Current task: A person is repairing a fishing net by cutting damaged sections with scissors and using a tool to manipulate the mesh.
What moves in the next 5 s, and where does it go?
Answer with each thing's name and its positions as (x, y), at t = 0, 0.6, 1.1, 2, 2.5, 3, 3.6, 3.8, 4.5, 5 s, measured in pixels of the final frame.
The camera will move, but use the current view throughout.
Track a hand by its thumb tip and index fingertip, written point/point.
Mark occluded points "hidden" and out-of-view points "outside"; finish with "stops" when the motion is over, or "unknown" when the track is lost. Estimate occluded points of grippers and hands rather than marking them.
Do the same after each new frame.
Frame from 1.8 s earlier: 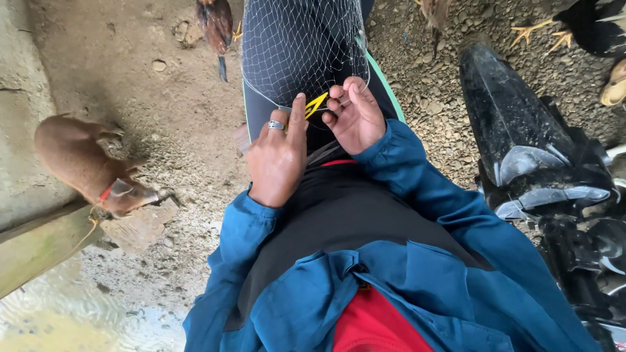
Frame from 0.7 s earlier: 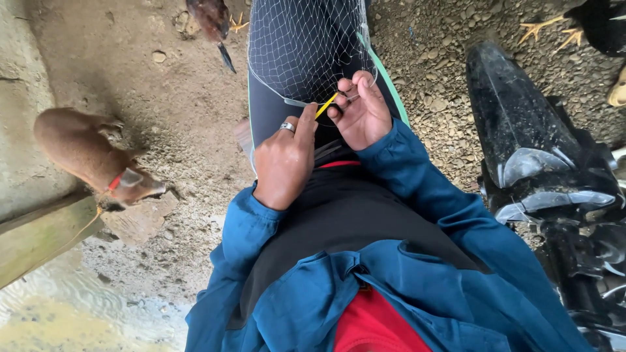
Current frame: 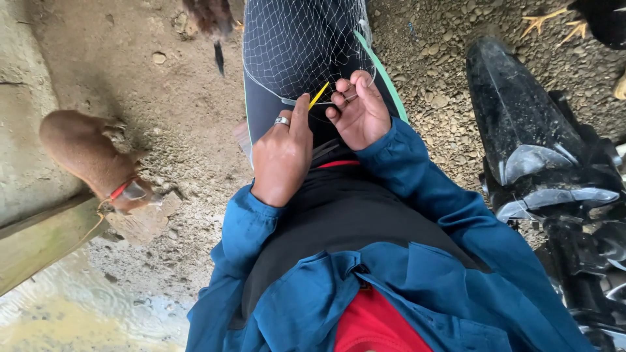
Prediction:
yellow netting needle: (312, 103) (368, 193) (292, 122) (277, 125) (279, 126) (300, 146) (341, 138) (344, 135) (287, 124) (282, 152)
left hand: (296, 122)/(304, 95) (351, 193)/(372, 184) (298, 115)/(300, 101) (270, 115)/(277, 104) (264, 113)/(278, 99) (311, 130)/(303, 109) (351, 127)/(327, 130) (354, 127)/(330, 127) (295, 122)/(268, 81) (293, 156)/(309, 147)
right hand: (363, 81)/(356, 81) (359, 83)/(350, 83) (363, 76)/(337, 77) (388, 51)/(381, 45) (387, 53)/(378, 46) (387, 54)/(378, 47) (387, 57)/(379, 52) stops

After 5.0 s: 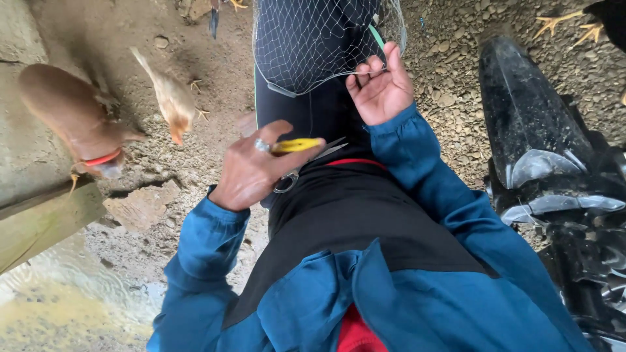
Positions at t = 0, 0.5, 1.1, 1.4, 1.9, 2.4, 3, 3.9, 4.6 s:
yellow netting needle: (291, 146) (289, 153) (292, 165) (294, 154) (336, 116) (345, 126) stops
clear-handled scissors: (308, 159) (308, 159) (309, 159) (314, 150) (308, 152) (301, 154) (293, 158) (303, 112) (304, 111)
white fishing net: (321, 41) (320, 42) (322, 43) (317, 41) (318, 39) (312, 34) (305, 36) (312, 40) (313, 40)
left hand: (300, 149)/(318, 141) (293, 170)/(289, 162) (283, 177)/(305, 149) (292, 171)/(308, 145) (316, 127)/(334, 106) (279, 172)/(281, 152) (281, 182)/(276, 165) (291, 146)/(281, 145) (294, 141)/(286, 145)
right hand: (398, 52)/(391, 47) (397, 53)/(389, 46) (397, 53)/(388, 47) (389, 49)/(378, 44) (382, 50)/(377, 41) (365, 48)/(366, 30) (329, 51)/(333, 42) (352, 61)/(348, 56) (352, 65)/(348, 60)

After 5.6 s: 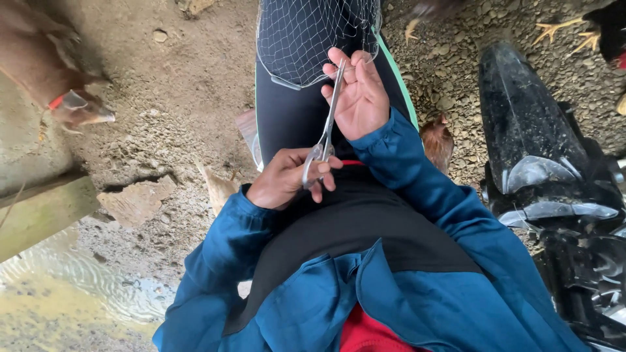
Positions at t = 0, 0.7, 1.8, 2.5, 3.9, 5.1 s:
clear-handled scissors: (327, 132) (327, 121) (329, 139) (299, 110) (286, 109) (312, 107)
left hand: (325, 164)/(339, 164) (320, 151)/(339, 160) (324, 185)/(337, 170) (293, 146)/(283, 142) (272, 138)/(269, 117) (306, 140)/(324, 147)
right hand: (363, 66)/(356, 61) (361, 69)/(356, 64) (363, 63)/(358, 60) (348, 62)/(360, 53) (363, 53)/(362, 44) (360, 59)/(360, 51)

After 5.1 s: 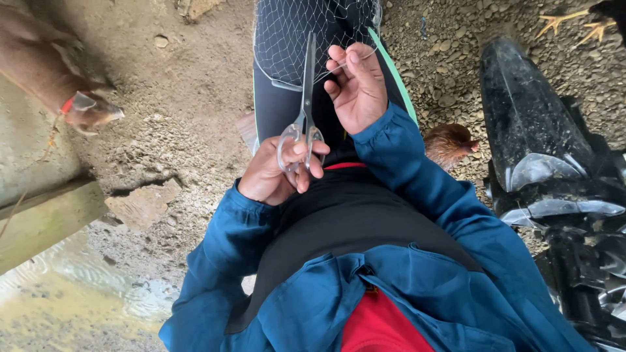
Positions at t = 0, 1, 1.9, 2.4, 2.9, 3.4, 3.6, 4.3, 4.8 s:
left hand: (300, 142)/(320, 149) (310, 133)/(330, 140) (306, 134)/(326, 142) (304, 143)/(321, 148) (305, 140)/(322, 146) (304, 139)/(321, 145) (305, 137)/(322, 143) (309, 134)/(326, 142) (308, 136)/(327, 142)

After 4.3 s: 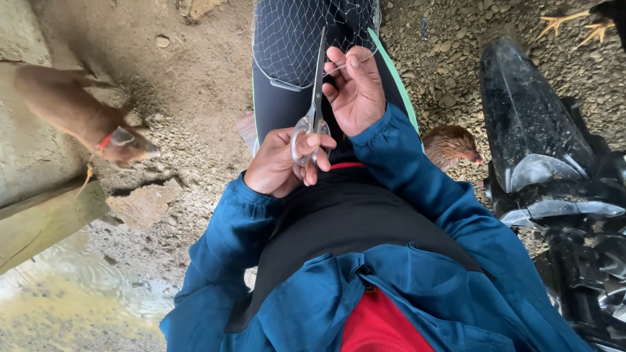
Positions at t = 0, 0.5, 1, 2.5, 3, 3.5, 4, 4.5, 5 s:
yellow netting needle: hidden hidden hidden (351, 128) (351, 128) (351, 128) (366, 131) (377, 133) (385, 135)
clear-handled scissors: (316, 106) (314, 106) (317, 101) (310, 170) stops
left hand: (310, 135)/(327, 143) (310, 136)/(329, 143) (312, 131)/(333, 138) (294, 185)/(289, 164) (328, 150)/(330, 140) (324, 144)/(332, 136) (362, 114)/(356, 109) (355, 143)/(370, 104) (363, 147)/(367, 136)
right hand: (354, 62)/(353, 55) (354, 62)/(353, 55) (353, 62)/(353, 55) (361, 57)/(363, 50) (361, 57)/(359, 51) (361, 54)/(356, 51) (359, 58)/(352, 51) (372, 53)/(363, 48) (387, 41)/(364, 41)

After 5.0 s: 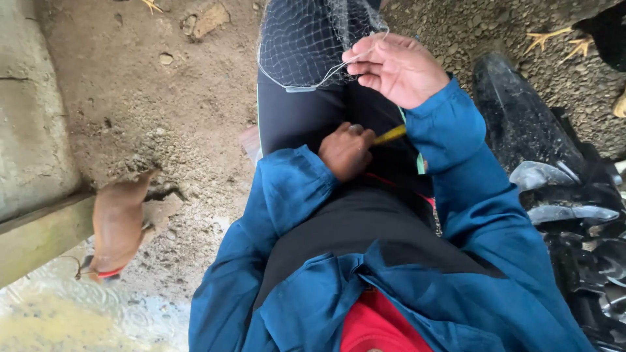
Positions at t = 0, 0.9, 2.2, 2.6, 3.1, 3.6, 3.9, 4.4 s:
yellow netting needle: (383, 137) (288, 97) (376, 61) (374, 60) (373, 54) outside (396, 65) hidden
white fishing net: (315, 41) (320, 46) (333, 73) (328, 85) (338, 56) (330, 56) (350, 47) (333, 97)
left hand: (363, 151)/(366, 140) (279, 92)/(280, 85) (344, 42)/(349, 39) (353, 37)/(356, 38) (323, 51)/(351, 39) outside (351, 64)/(359, 65) (371, 58)/(369, 57)
right hand: (383, 48)/(361, 48) (363, 80)/(358, 75) (377, 85)/(376, 82) (376, 86)/(376, 86) (376, 86)/(377, 85) (373, 84)/(373, 84) (378, 89)/(379, 87) (377, 91)/(373, 93)

